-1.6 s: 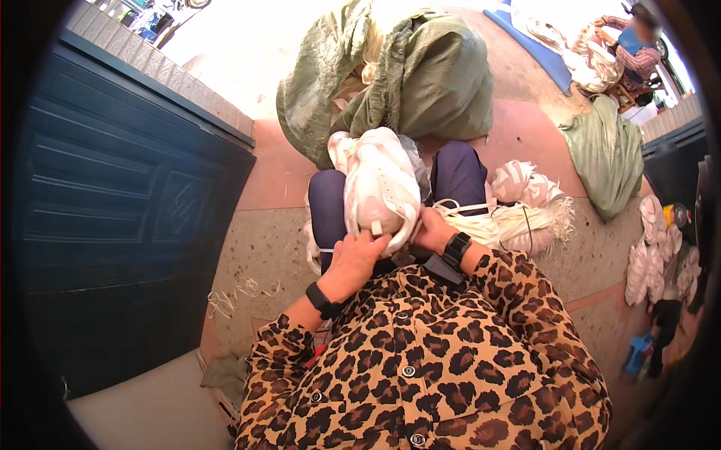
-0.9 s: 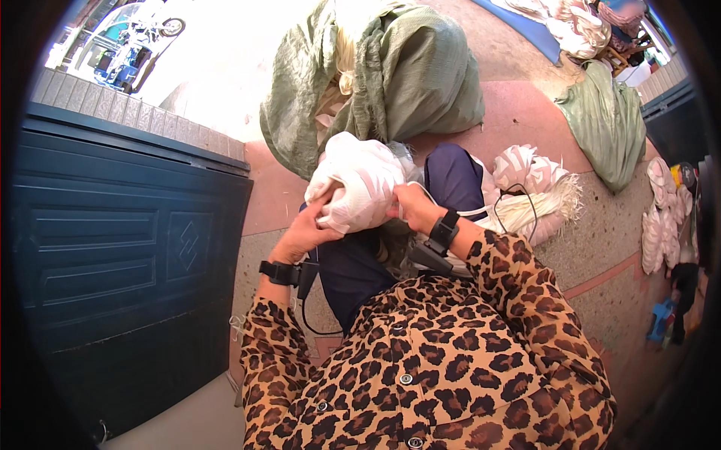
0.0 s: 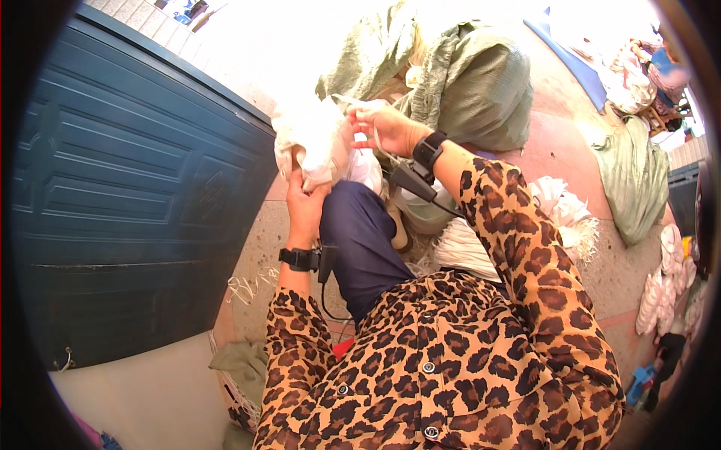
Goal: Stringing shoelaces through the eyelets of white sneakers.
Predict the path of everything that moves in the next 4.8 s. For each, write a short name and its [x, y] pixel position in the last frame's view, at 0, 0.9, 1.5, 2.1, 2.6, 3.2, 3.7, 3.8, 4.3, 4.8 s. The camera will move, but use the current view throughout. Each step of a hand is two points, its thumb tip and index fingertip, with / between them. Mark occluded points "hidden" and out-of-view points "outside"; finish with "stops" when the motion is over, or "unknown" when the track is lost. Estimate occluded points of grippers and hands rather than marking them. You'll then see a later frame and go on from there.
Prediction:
stack of white sneaker uppers: [313, 141] [315, 145] [320, 120] [326, 119] [425, 126] [409, 122] [398, 112] stops
white and pink sneaker upper: hidden hidden hidden [385, 113] [446, 149] [434, 150] [428, 157] [428, 157] [428, 157] [422, 165]
flat white shoelace: [374, 135] [413, 142] [533, 184] [421, 129] [514, 174] [488, 92] [450, 174] [433, 188] [453, 168] [432, 146]
left hand: [329, 179]/[316, 164] [336, 187]/[322, 164] [342, 189]/[317, 152] [353, 194]/[333, 160] [447, 220]/[442, 199] [424, 218]/[426, 199] [421, 211]/[419, 208] [425, 191]/[418, 205] [451, 178]/[445, 179] [421, 143]/[414, 139]
right hand: [351, 113]/[341, 114] [393, 110]/[385, 112] [394, 108]/[385, 115] [412, 105]/[397, 102] [548, 146]/[536, 144] [473, 110]/[469, 98] [449, 178]/[452, 174] [442, 199]/[444, 193] [447, 133]/[436, 136] [440, 147]/[439, 150]

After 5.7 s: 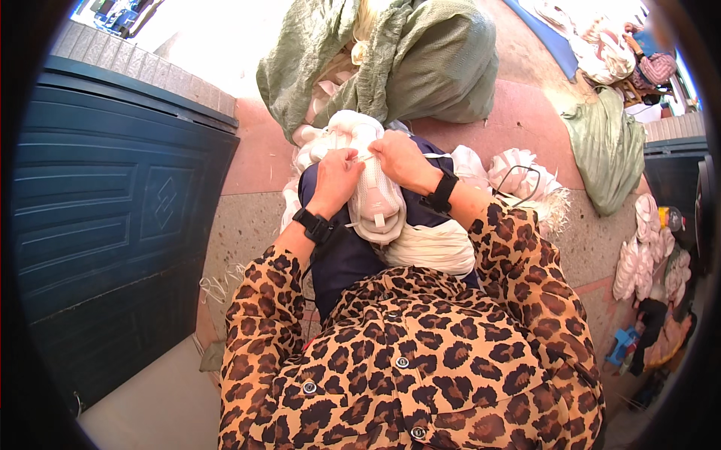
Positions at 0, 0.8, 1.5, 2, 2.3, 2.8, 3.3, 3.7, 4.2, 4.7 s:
flat white shoelace: [365, 156] [359, 153] [357, 163] [364, 162] [375, 157] [371, 156] [374, 159] [375, 156] [346, 160] [351, 153]
left hand: [361, 164]/[353, 154] [240, 142]/[240, 141] [87, 222]/[90, 219] [366, 150]/[370, 156] [371, 155]/[371, 160] [369, 152]/[373, 156] [371, 164]/[364, 163] [370, 167]/[368, 167] [326, 171]/[329, 171] [340, 164]/[338, 166]
right hand: [378, 153]/[378, 154] [421, 166]/[423, 158] [663, 113]/[655, 97] [389, 166]/[388, 164] [389, 157]/[390, 157] [378, 157]/[378, 155] [384, 168]/[384, 165] [382, 169]/[381, 165] [355, 166]/[359, 158] [359, 152]/[368, 149]

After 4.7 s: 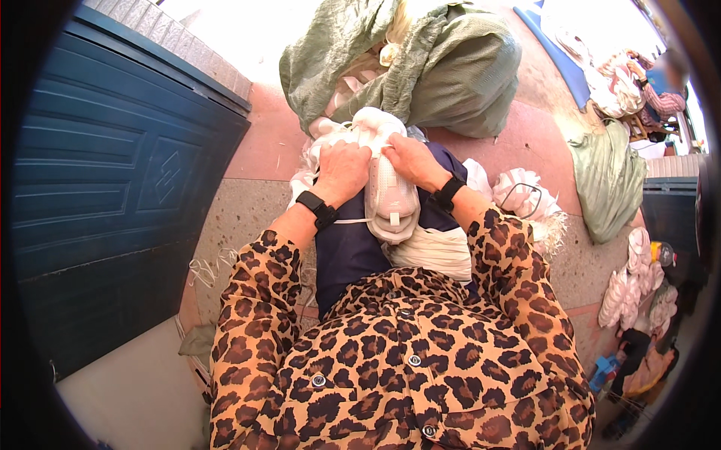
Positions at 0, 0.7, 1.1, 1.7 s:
flat white shoelace: [377, 150] [378, 158] [371, 162] [397, 161]
left hand: [366, 159]/[364, 162] [373, 172]/[364, 166] [367, 173]/[366, 167] [418, 204]/[419, 198]
right hand: [385, 150]/[394, 148] [380, 161]/[384, 169] [377, 173]/[384, 171] [431, 179]/[425, 185]

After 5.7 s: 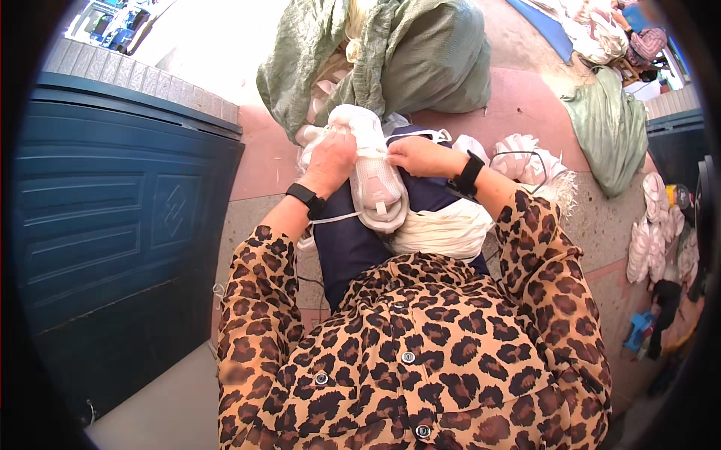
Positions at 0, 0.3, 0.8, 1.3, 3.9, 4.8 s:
left hand: [353, 149]/[346, 149] [349, 156]/[347, 154] [350, 153]/[350, 155] [358, 146]/[360, 143] [117, 193]/[116, 205] [344, 180]/[349, 179]
right hand: [385, 158]/[388, 160] [389, 188]/[390, 186] [385, 197]/[385, 195] [369, 191]/[372, 190] [646, 38]/[640, 35] [389, 163]/[391, 161]

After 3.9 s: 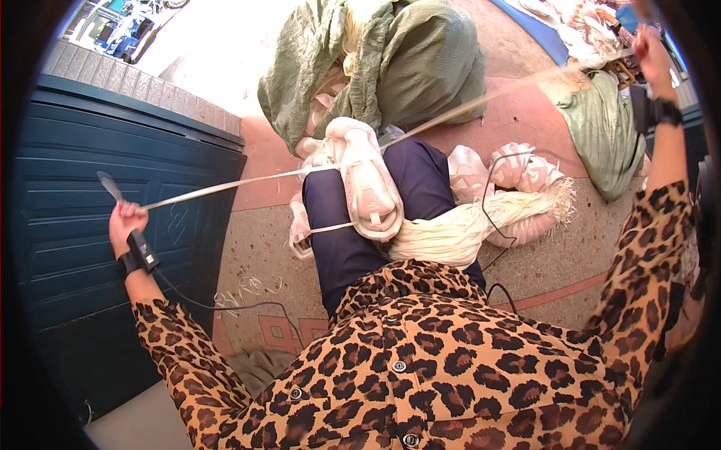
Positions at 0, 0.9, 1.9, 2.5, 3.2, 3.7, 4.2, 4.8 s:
flat white shoelace: [360, 162] [360, 169] [361, 162] [362, 161] [375, 159] [367, 142] [388, 160] [387, 161]
left hand: [122, 197]/[120, 208] [341, 186]/[347, 185] [337, 179]/[338, 180] [355, 186]/[344, 179] [365, 160]/[357, 159] [368, 145]/[364, 137] [358, 158]/[351, 153] [344, 155]/[343, 152]
right hand: [640, 23]/[634, 20] [387, 170]/[390, 168] [388, 165]/[393, 164] [388, 175]/[398, 172] [390, 171]/[387, 168] [382, 169]/[377, 165] unknown

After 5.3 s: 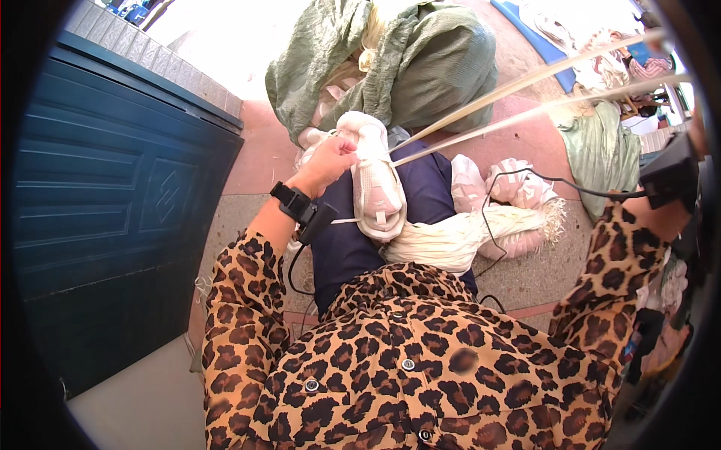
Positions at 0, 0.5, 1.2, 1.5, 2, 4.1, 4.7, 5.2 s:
flat white shoelace: [391, 157] [374, 160] [375, 165] [372, 168] [369, 169] [401, 169] [397, 170] [385, 171]
left hand: [358, 156]/[357, 152] [231, 98]/[241, 98] [353, 173]/[359, 177] [350, 188]/[353, 187] [348, 180]/[346, 182] [378, 149]/[376, 134] [348, 170]/[349, 150] [355, 178]/[350, 167]

